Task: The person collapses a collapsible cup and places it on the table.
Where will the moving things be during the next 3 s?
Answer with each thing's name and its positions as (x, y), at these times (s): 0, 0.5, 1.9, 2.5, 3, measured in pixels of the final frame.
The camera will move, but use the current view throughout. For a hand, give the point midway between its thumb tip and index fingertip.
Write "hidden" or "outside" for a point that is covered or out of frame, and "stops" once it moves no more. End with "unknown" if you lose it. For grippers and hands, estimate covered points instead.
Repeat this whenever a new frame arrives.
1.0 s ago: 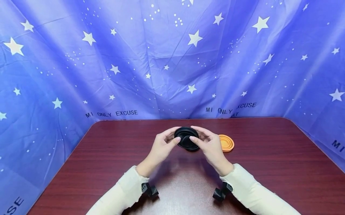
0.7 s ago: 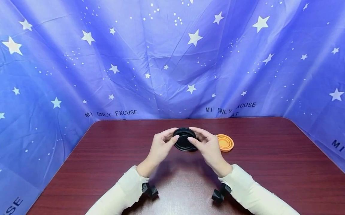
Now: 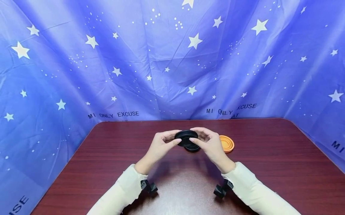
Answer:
black collapsible cup: (186, 139) (184, 139) (180, 140) (178, 143) (172, 146)
left hand: (184, 137) (183, 139) (179, 137) (177, 144) (174, 145)
right hand: (193, 135) (191, 137) (189, 138) (184, 143) (184, 143)

